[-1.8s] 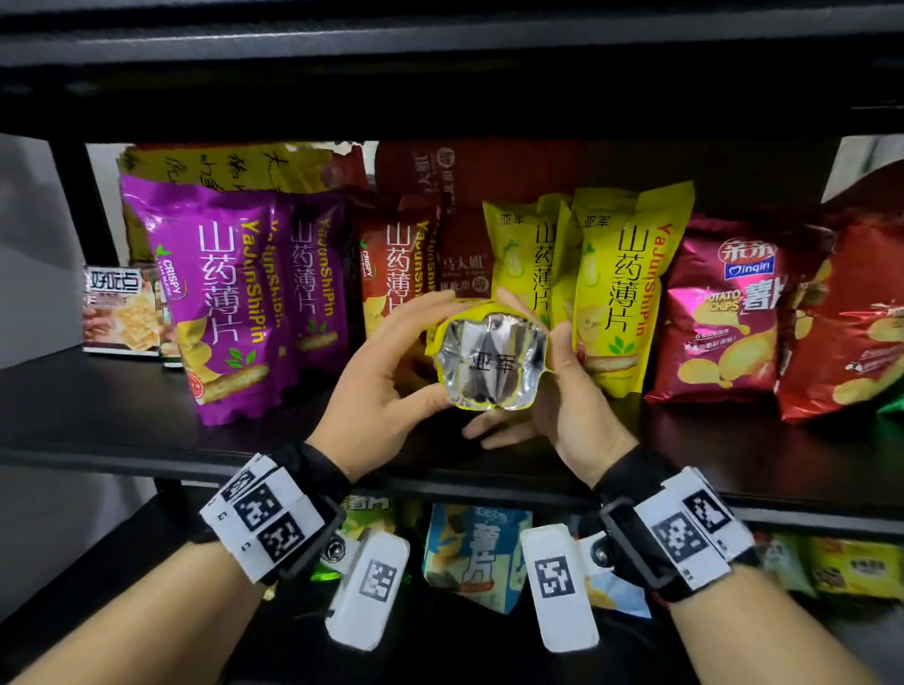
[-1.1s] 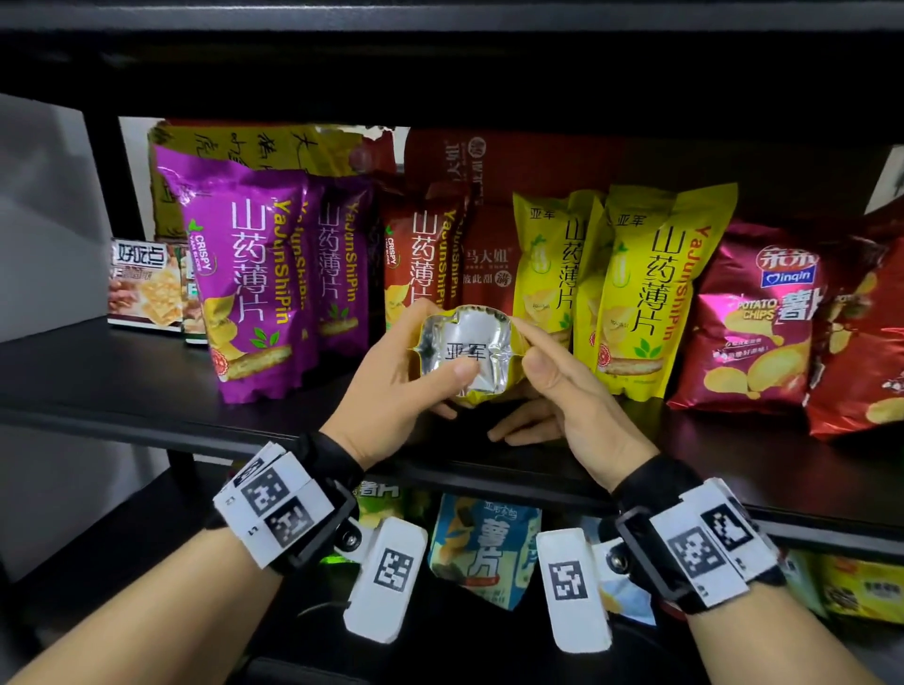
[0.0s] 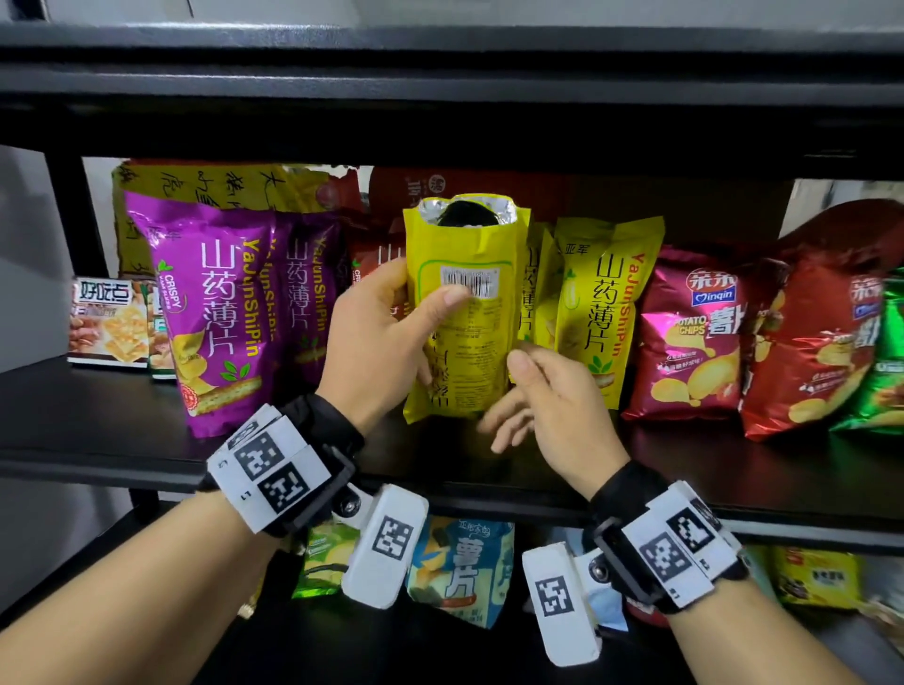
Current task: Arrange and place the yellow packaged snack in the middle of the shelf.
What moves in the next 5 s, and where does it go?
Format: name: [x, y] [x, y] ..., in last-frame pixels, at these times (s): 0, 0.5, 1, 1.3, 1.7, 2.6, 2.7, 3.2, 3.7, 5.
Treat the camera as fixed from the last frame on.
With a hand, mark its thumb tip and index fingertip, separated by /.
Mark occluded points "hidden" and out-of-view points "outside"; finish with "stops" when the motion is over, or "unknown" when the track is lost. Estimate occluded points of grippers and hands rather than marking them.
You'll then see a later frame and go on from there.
yellow yam chips pouch: [465, 311] [547, 301] [519, 368] [486, 342] [433, 336] [407, 339] [401, 333] [421, 322] [420, 321] [469, 299]
yellow yam chips pouch: [537, 290] [537, 290] [537, 290] [537, 290] [537, 290] [537, 290] [537, 290] [510, 292] [488, 291] [537, 334]
left hand: [457, 275]/[453, 276] [503, 338]/[504, 274] [488, 358]/[496, 332] [485, 343]/[478, 318] [445, 349]/[447, 316] [435, 363]/[412, 315] [429, 356]/[412, 315] [436, 340]/[405, 297] [433, 337]/[404, 298] [465, 319]/[470, 324]
right hand: [511, 346]/[490, 362] [555, 322]/[498, 332] [542, 342]/[533, 351] [531, 317]/[507, 277] [501, 346]/[475, 311] [411, 395]/[418, 352] [440, 380]/[438, 350] [494, 312]/[505, 314] [485, 320]/[494, 325] [502, 354]/[534, 332]

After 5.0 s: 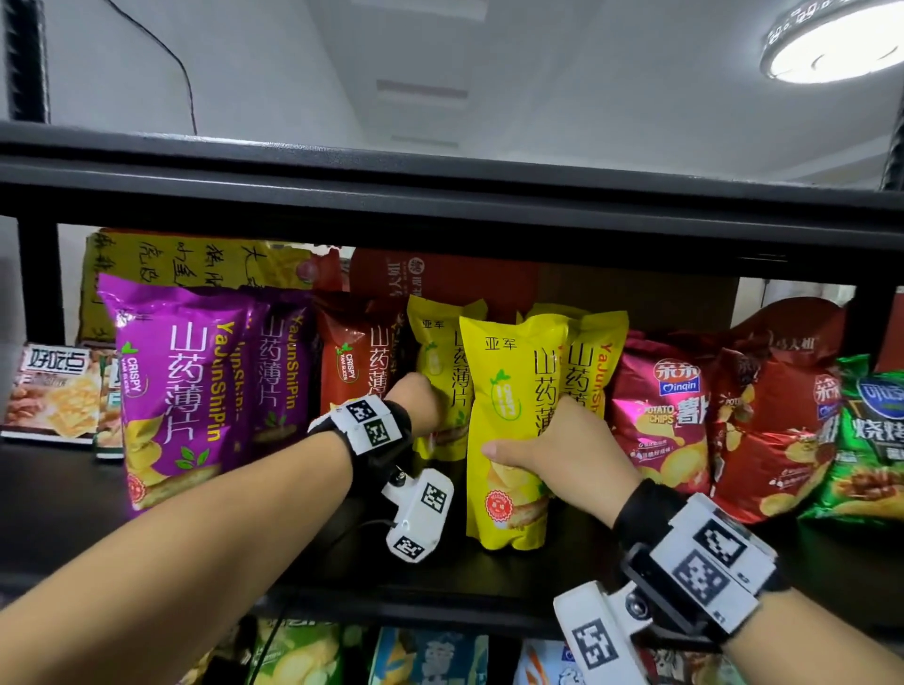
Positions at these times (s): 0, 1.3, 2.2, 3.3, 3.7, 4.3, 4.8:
yellow yam chips pouch: [445, 379] hidden hidden [431, 391] stops
yellow yam chips pouch: [514, 429] [471, 457] [502, 493] [479, 479] [467, 430] [449, 425] [459, 415]
left hand: [441, 399]/[445, 404] [472, 441]/[452, 412] [492, 493]/[512, 371] [424, 539]/[516, 475] [506, 502]/[469, 398] [475, 470]/[437, 410] [465, 463]/[429, 393]
right hand: [479, 446]/[511, 418] [470, 421]/[467, 399] [499, 349]/[458, 393] [518, 408]/[465, 435] [528, 409]/[483, 388] [526, 429]/[496, 418] [502, 432]/[471, 407]

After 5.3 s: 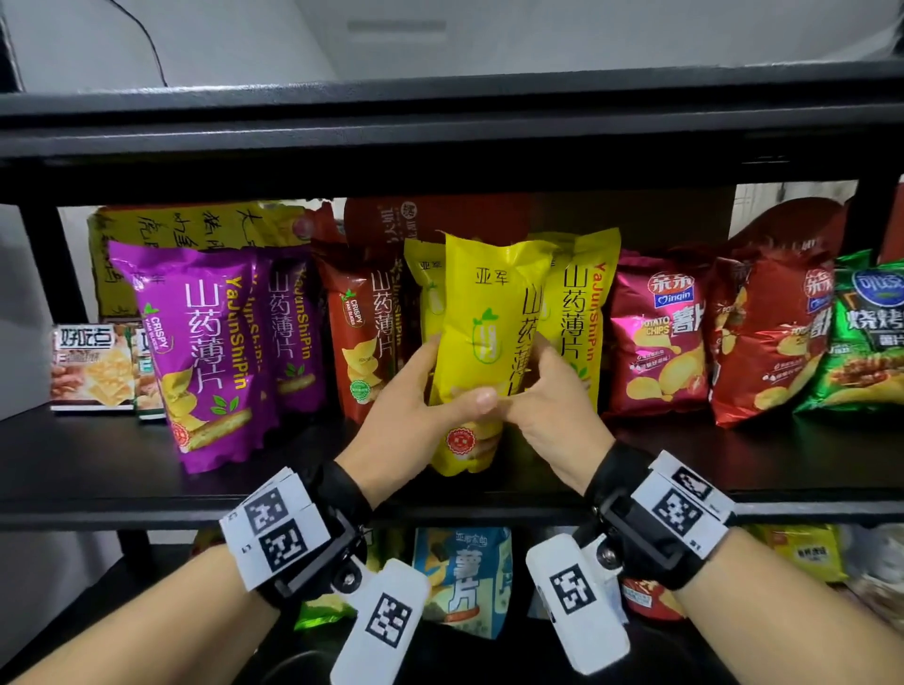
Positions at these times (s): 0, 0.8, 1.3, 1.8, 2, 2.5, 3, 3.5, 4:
yellow yam chips pouch: [483, 350] [464, 370] [419, 361] [457, 338] [452, 328] [448, 322] [425, 307] stops
yellow yam chips pouch: [576, 311] [576, 311] [576, 311] [576, 311] [576, 311] [568, 312] [521, 328] [464, 332] [451, 332]
left hand: [489, 386]/[477, 337] [450, 340]/[421, 350] [419, 398]/[436, 366] [468, 370]/[422, 338] [470, 357]/[412, 324] [466, 346]/[401, 317] [483, 319]/[441, 303] [465, 268]/[478, 275] [464, 277]/[475, 274]
right hand: [457, 409]/[487, 333] [448, 363]/[441, 352] [416, 417]/[462, 361] [497, 391]/[521, 340] [543, 348]/[612, 300] [536, 341]/[595, 316] [506, 370]/[525, 320] [495, 256]/[487, 270] [488, 266]/[469, 273]

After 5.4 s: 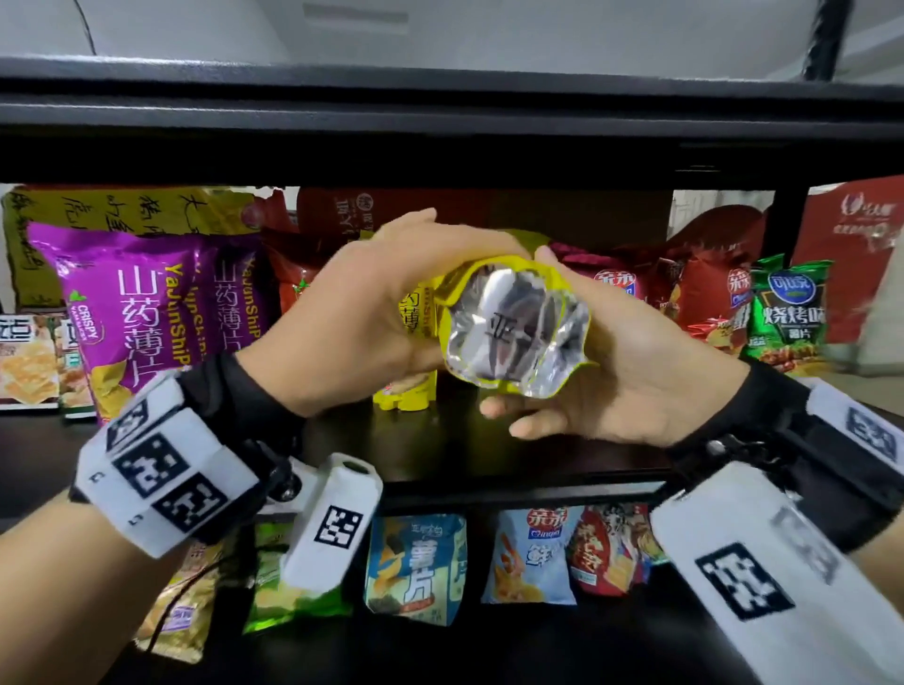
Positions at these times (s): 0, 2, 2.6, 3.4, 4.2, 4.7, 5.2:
yellow yam chips pouch: [508, 322] [528, 356] [474, 319] [432, 339] [411, 340] [400, 334] [401, 330]
yellow yam chips pouch: [512, 261] [512, 261] [512, 261] [512, 261] [512, 261] [504, 297] [495, 298]
left hand: [483, 352]/[514, 254] [546, 440]/[547, 350] [523, 367]/[481, 273] [399, 298]/[452, 316] [419, 360]/[403, 325] [407, 348]/[386, 323] [417, 347]/[386, 328]
right hand: [537, 249]/[466, 318] [534, 321]/[505, 332] [545, 309]/[501, 283] [462, 340]/[421, 348] [476, 357]/[467, 340] [491, 327]/[526, 322] [489, 348]/[518, 326]

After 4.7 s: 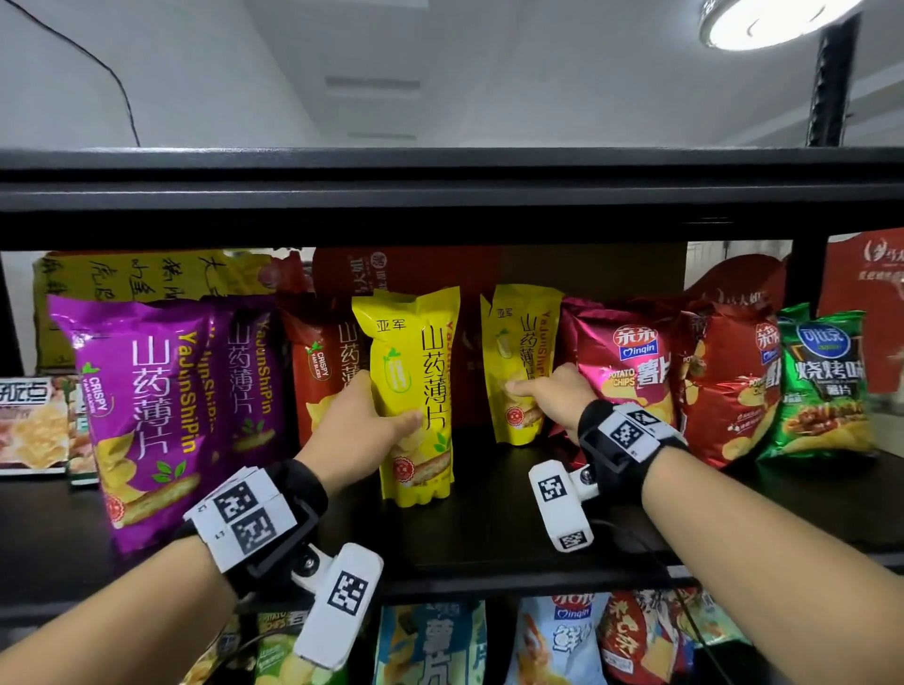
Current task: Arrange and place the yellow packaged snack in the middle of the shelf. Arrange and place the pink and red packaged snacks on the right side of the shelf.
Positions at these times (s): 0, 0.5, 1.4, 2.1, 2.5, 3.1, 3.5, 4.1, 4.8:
yellow yam chips pouch: [412, 395] [414, 391] [414, 393] [408, 376] stops
yellow yam chips pouch: [520, 363] [512, 361] [544, 370] [473, 384] [460, 384] [436, 392] [404, 396] outside outside
pink potato chips bag: [624, 367] [624, 367] [624, 367] [624, 367] [628, 383] [606, 388] [589, 372] [344, 349] [122, 394]
left hand: [419, 409]/[398, 383] [429, 410]/[398, 386] [416, 406]/[363, 377] [462, 426]/[449, 408] [441, 417]/[438, 413] [421, 424]/[421, 419] [384, 426]/[388, 412] outside outside
right hand: [506, 384]/[541, 376] [504, 404]/[534, 379] [558, 376]/[592, 413] [502, 370]/[487, 398] [608, 363]/[656, 365] [578, 384]/[599, 395] [570, 348]/[594, 345] [338, 329]/[374, 312] [136, 360]/[200, 334]

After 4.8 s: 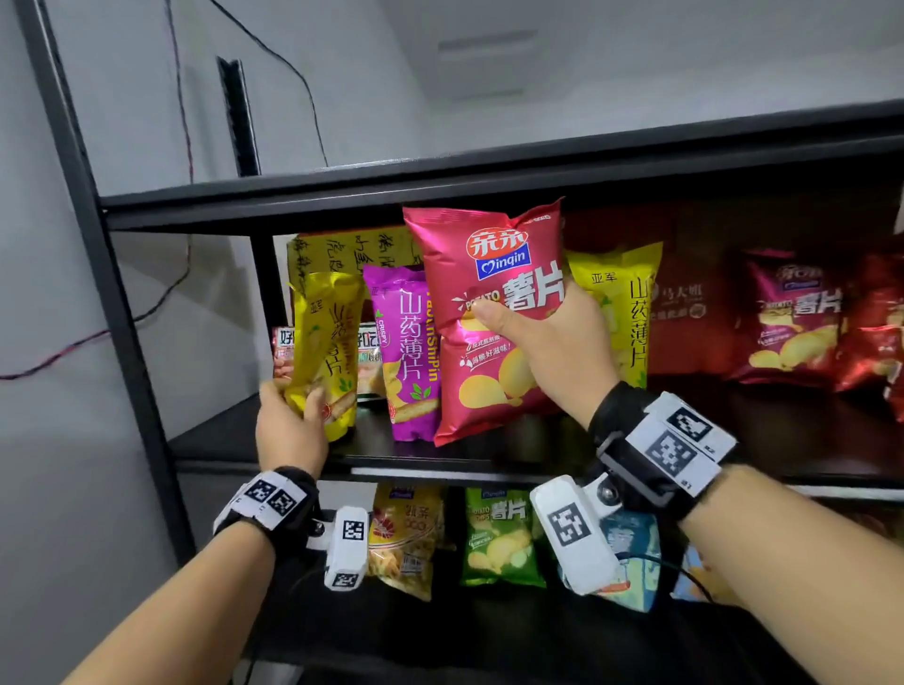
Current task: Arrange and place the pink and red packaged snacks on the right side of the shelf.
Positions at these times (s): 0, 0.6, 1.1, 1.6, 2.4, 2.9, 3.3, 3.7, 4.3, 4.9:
pink potato chips bag: [494, 322] [532, 346] [619, 368] [759, 335] outside [863, 315] [815, 309] outside [859, 338] [831, 323]
left hand: [313, 388]/[295, 391] [472, 326]/[441, 304] [631, 329]/[601, 294] [781, 366]/[709, 300] [885, 358]/[860, 257] [861, 307]/[834, 270] [837, 279]/[804, 250] outside [889, 359]/[807, 299] [804, 324]/[775, 307]
right hand: [479, 303]/[501, 286] [518, 338]/[555, 320] [640, 293]/[636, 295] [808, 228]/[770, 289] [897, 278]/[820, 311] [887, 278]/[858, 255] outside/[818, 305] unknown

